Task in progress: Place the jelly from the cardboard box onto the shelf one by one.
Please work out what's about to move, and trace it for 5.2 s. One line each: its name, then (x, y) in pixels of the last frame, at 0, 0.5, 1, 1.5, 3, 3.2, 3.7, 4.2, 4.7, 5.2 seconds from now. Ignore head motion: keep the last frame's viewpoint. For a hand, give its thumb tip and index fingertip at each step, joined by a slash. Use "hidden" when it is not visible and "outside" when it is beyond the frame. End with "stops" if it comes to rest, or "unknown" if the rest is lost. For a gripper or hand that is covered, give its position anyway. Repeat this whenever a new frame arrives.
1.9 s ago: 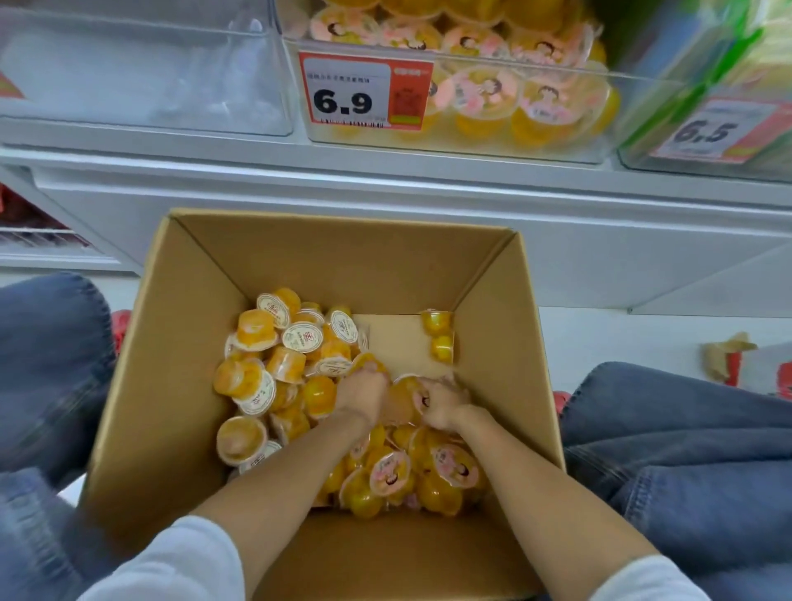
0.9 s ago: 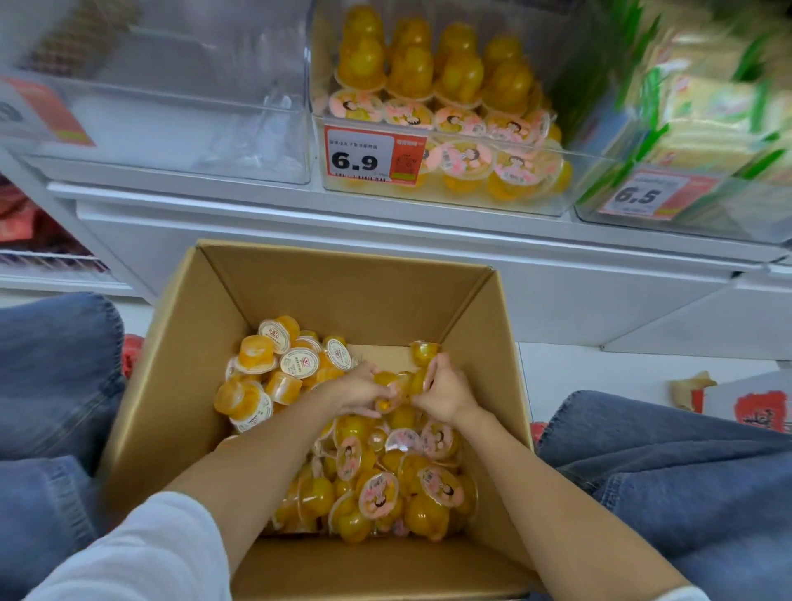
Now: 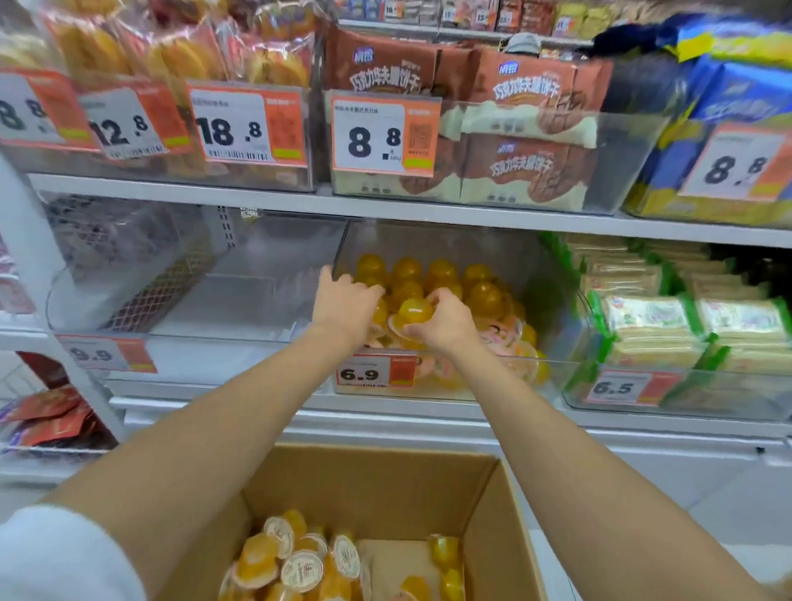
yellow jelly cup with pink lid: (413, 590) (413, 590) (413, 590) (413, 595) (453, 318) stops
yellow jelly cup with pink lid: (453, 585) (453, 585) (453, 585) hidden (490, 328) stops
left hand: (381, 319)/(379, 295) (385, 317)/(382, 316) (379, 552)/(384, 553) outside (465, 333)/(458, 298) (429, 323)/(418, 289) (428, 324)/(410, 290) (411, 460)/(409, 459) outside outside/(391, 600)
right hand: (402, 327)/(427, 303) (427, 340)/(418, 335) (451, 574)/(445, 579) (454, 593)/(451, 573) (495, 330)/(501, 321) (495, 336)/(493, 333) (466, 333)/(459, 341) (453, 456)/(446, 447) outside/(453, 588) outside

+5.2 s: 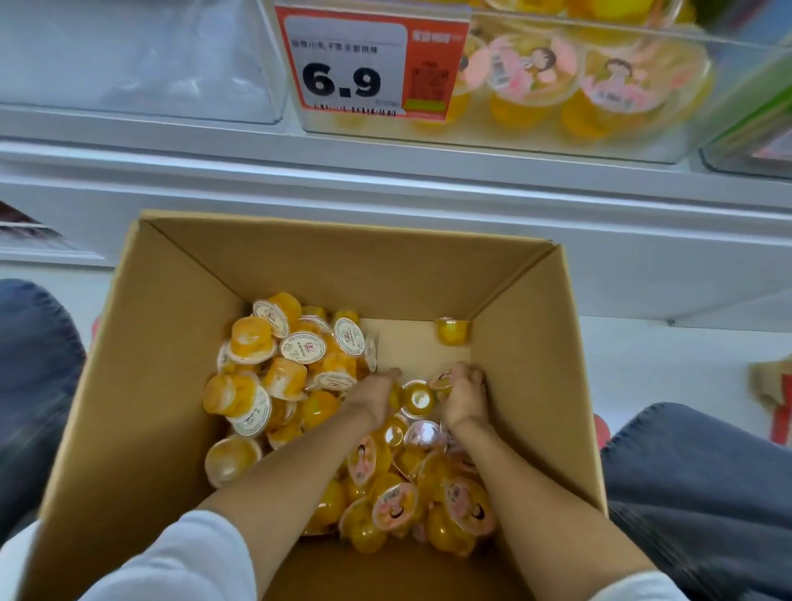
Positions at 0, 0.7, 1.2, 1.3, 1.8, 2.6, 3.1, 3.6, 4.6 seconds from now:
yellow jelly cup with pink lid: (392, 397) (391, 194) outside outside outside outside stops
yellow jelly cup with pink lid: (444, 382) (487, 173) outside outside outside outside stops
yellow jelly cup with pink lid: (417, 398) (417, 398) (417, 398) (417, 398) (417, 398) (417, 398) (417, 397) (411, 356) outside
yellow jelly cup with pink lid: hidden hidden hidden hidden hidden hidden (450, 408) (449, 356) outside
left hand: (379, 404)/(396, 367) (445, 222)/(398, 156) outside outside outside (383, 395)/(390, 386) (413, 414)/(423, 378) (411, 352)/(403, 343) (599, 11)/outside
right hand: (448, 394)/(451, 374) (455, 218)/(504, 117) outside outside outside (462, 402)/(461, 402) (450, 414)/(447, 400) (436, 377)/(454, 343) outside

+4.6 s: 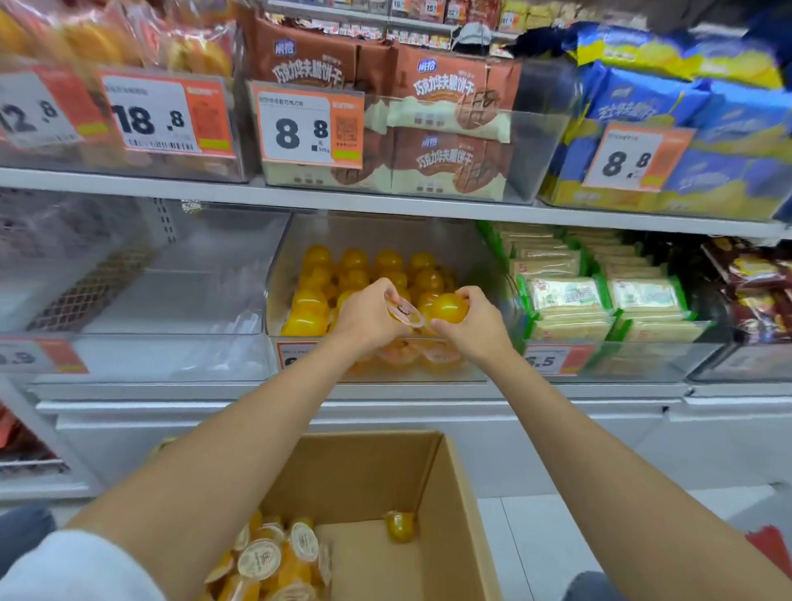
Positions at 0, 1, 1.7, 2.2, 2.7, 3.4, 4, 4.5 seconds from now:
yellow jelly cup with pink lid: (403, 312) (399, 290) (395, 342) stops
yellow jelly cup with pink lid: (448, 309) (439, 326) (442, 341) stops
yellow jelly cup with pink lid: (400, 525) (400, 525) (400, 525) (400, 525) (400, 525) (400, 555) (362, 545) (367, 424)
yellow jelly cup with pink lid: outside outside outside outside outside outside (384, 585) (396, 400)
left hand: (415, 331)/(397, 308) (406, 280)/(398, 273) (415, 318)/(404, 314) (402, 379)/(395, 383) (324, 587)/(329, 586) (404, 550)/(400, 548) (348, 545)/(353, 542) (369, 410)/(370, 398)
right hand: (430, 323)/(455, 297) (432, 327)/(445, 309) (443, 322)/(452, 310) (419, 384)/(414, 383) (399, 589)/(405, 581) outside (389, 583)/(401, 586) (404, 394)/(395, 381)

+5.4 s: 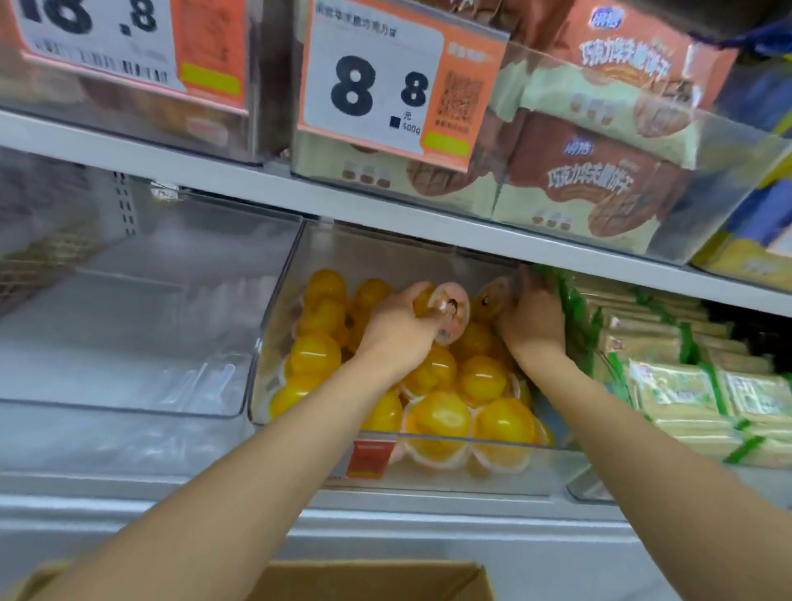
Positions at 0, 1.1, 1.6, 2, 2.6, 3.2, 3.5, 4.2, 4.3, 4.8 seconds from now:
yellow jelly cup with pink lid: (443, 311) (502, 324) (508, 325) stops
yellow jelly cup with pink lid: hidden hidden hidden hidden outside outside (440, 494) (452, 357) (466, 363) (576, 375)
yellow jelly cup with pink lid: hidden hidden hidden hidden outside outside (519, 483) (517, 356) (527, 366) (530, 358)
left hand: (439, 306)/(426, 276) (427, 315)/(440, 316) (433, 329)/(441, 323) (419, 542)/(417, 537) outside outside (448, 488)/(445, 474) (438, 344)/(436, 333) (452, 348)/(449, 337) (469, 369)/(469, 345)
right hand: (511, 288)/(511, 282) (513, 317)/(518, 317) (531, 353)/(530, 320) (454, 560)/(439, 550) outside outside (497, 467)/(509, 438) (527, 373)/(536, 352) (542, 363)/(546, 342) (591, 377)/(579, 367)

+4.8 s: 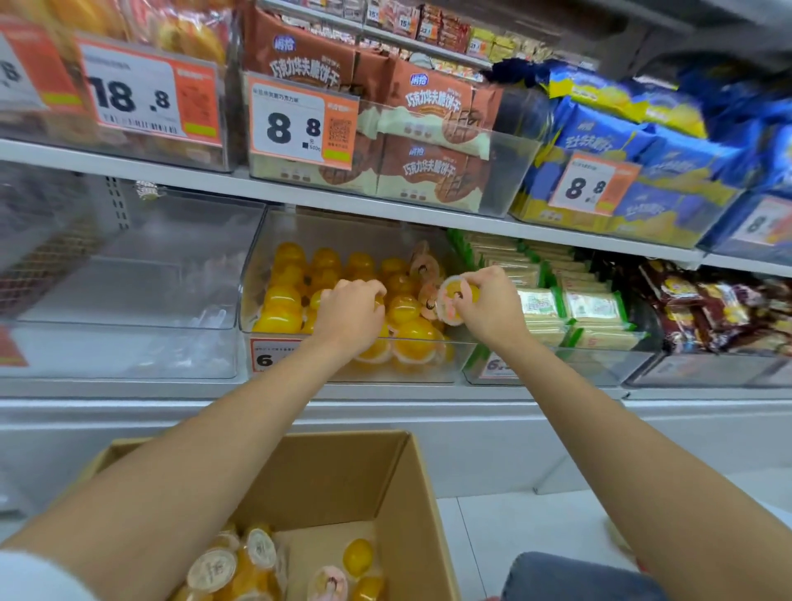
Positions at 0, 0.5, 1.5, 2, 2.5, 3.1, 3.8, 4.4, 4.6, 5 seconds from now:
yellow jelly cup with pink lid: (457, 299) (443, 313) (446, 321) stops
yellow jelly cup with pink lid: (328, 585) (328, 585) (330, 589) (326, 575) (313, 448) (293, 283) (293, 230) (292, 226) (290, 222) (286, 219)
yellow jelly cup with pink lid: (369, 589) (369, 589) (358, 600) (353, 585) (356, 446) (349, 301) (335, 237) (328, 234) stops
left hand: (382, 298)/(384, 284) (365, 326)/(368, 326) (324, 598)/(316, 556) (315, 587)/(307, 579) (304, 434)/(308, 434) (324, 300)/(295, 281) (304, 233)/(275, 210) (298, 253)/(300, 222) (292, 244)/(285, 207) (282, 239)/(283, 208)
right hand: (460, 296)/(456, 292) (448, 315)/(443, 303) outside/(360, 596) (344, 583)/(361, 584) (374, 420)/(362, 444) (331, 326)/(365, 283) (324, 238)/(336, 233) (332, 242)/(328, 231) (330, 245)/(325, 227) (327, 248)/(318, 226)

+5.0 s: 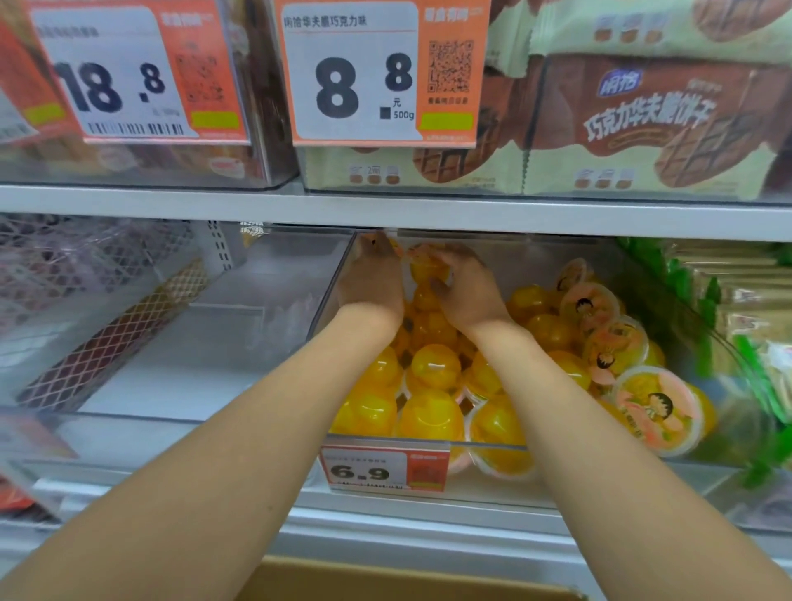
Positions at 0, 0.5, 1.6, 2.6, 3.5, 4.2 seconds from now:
yellow jelly cup with pink lid: outside outside outside outside (542, 547) (549, 256)
left hand: (373, 272)/(375, 230) (378, 275)/(380, 234) (424, 469)/(414, 475) outside (430, 527)/(424, 497) (501, 266)/(458, 226)
right hand: (434, 279)/(421, 250) (440, 277)/(421, 247) (486, 454)/(478, 448) outside (518, 539)/(533, 474) (524, 263)/(530, 254)

